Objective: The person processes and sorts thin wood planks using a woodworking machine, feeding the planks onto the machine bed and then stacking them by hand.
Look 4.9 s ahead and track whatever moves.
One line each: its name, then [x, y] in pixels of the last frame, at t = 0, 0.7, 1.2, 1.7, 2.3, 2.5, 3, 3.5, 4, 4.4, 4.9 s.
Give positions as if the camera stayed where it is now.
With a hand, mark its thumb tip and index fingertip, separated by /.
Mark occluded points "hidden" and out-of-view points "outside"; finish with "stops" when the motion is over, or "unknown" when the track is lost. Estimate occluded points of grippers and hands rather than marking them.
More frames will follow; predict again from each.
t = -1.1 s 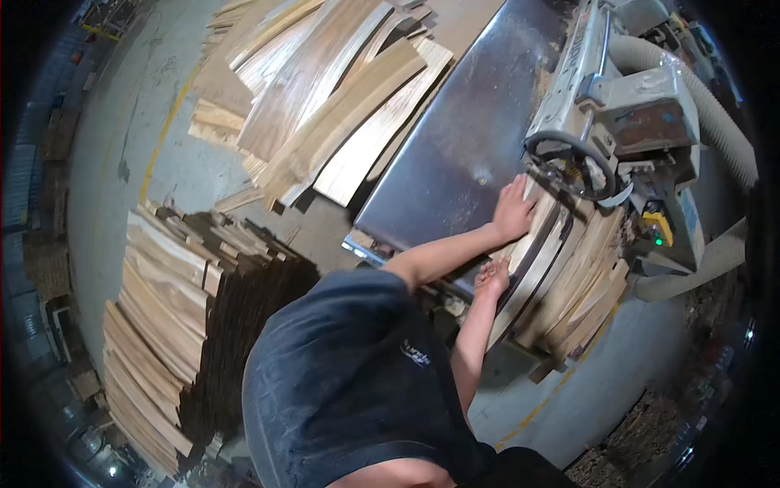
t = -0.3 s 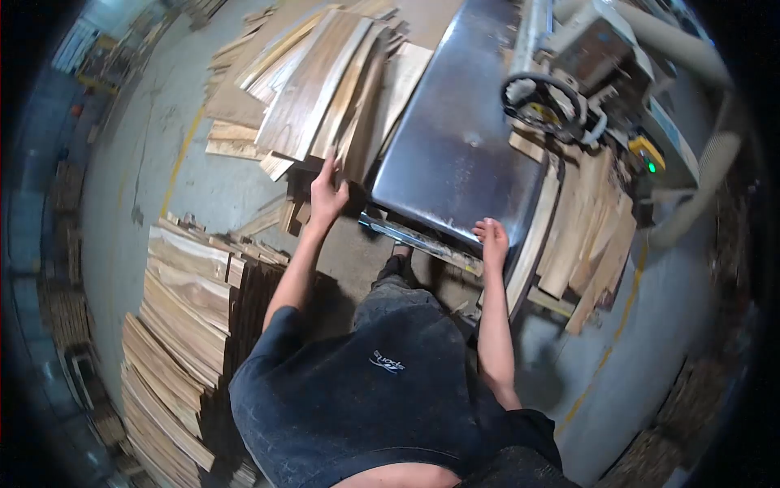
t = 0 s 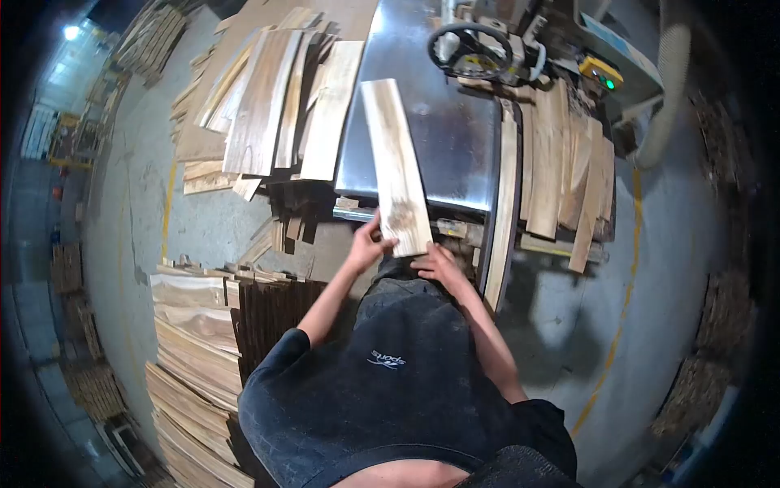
wide pale plank with a dark knot: [396, 166] [473, 139] [473, 118] [476, 98] hidden hidden hidden hidden hidden hidden hidden
brown plank with a split end: hidden [395, 74] [372, 77] [397, 149] [473, 163] [473, 151] [473, 126] [471, 106] hidden hidden hidden
wide yellowish plank: [331, 110] [331, 110] [331, 110] [331, 110] [331, 110] [331, 110] [332, 94] [324, 116] [391, 157] [453, 180] [459, 155]
left hand: [396, 239]/[380, 206] [455, 158]/[450, 144] [359, 107]/[370, 102] [403, 199]/[392, 171] [480, 190]/[478, 167] [460, 145]/[459, 129] [333, 146]/[316, 134] [309, 143]/[346, 135] [393, 203]/[391, 188] [447, 233]/[430, 202] [453, 204]/[437, 174]
right hand: [431, 242]/[422, 245] [472, 186]/[459, 200] [476, 144]/[463, 155] [414, 215]/[409, 216] [467, 235]/[450, 248] [471, 208]/[459, 221] [481, 166]/[472, 176] [474, 124]/[466, 129] [421, 239]/[430, 213] [453, 257]/[465, 241] [457, 230]/[470, 218]

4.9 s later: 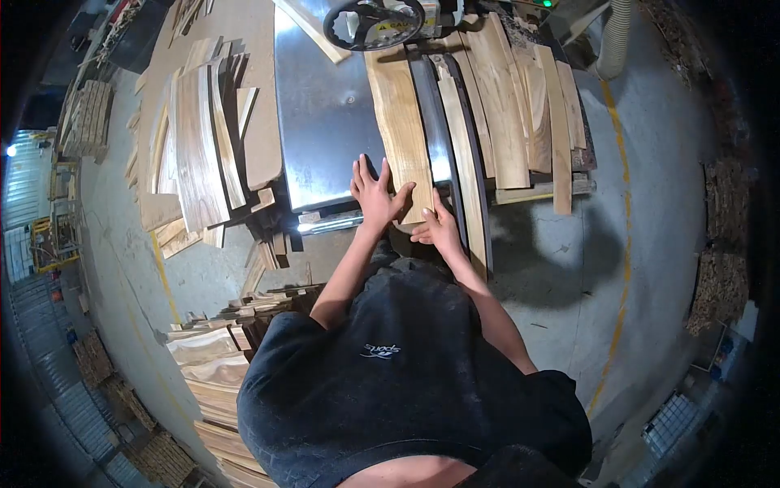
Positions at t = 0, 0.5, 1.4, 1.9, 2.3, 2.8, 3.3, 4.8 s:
wide yellowish plank: [400, 134] [389, 101] [380, 64] hidden hidden hidden hidden hidden
narrow pale wood strip: [312, 27] [312, 27] [329, 118] [419, 171] [378, 166] [363, 156] [356, 145] [378, 159]
long narrow tan wood slat: [463, 162] [463, 162] [463, 162] [463, 162] [463, 162] [467, 156] [355, 161] [385, 164]
left hand: [411, 186]/[384, 160] [396, 125]/[371, 106] [340, 163]/[341, 155] [431, 193]/[413, 167] [371, 165]/[388, 161] [378, 179]/[365, 163] [349, 171]/[345, 163] [370, 195]/[373, 187]
right hand: [424, 211]/[435, 192] [411, 153]/[423, 139] [365, 173]/[367, 173] [423, 263]/[420, 257] [456, 221]/[487, 203] [465, 212]/[475, 205] [377, 192]/[380, 177] [376, 218]/[378, 199]

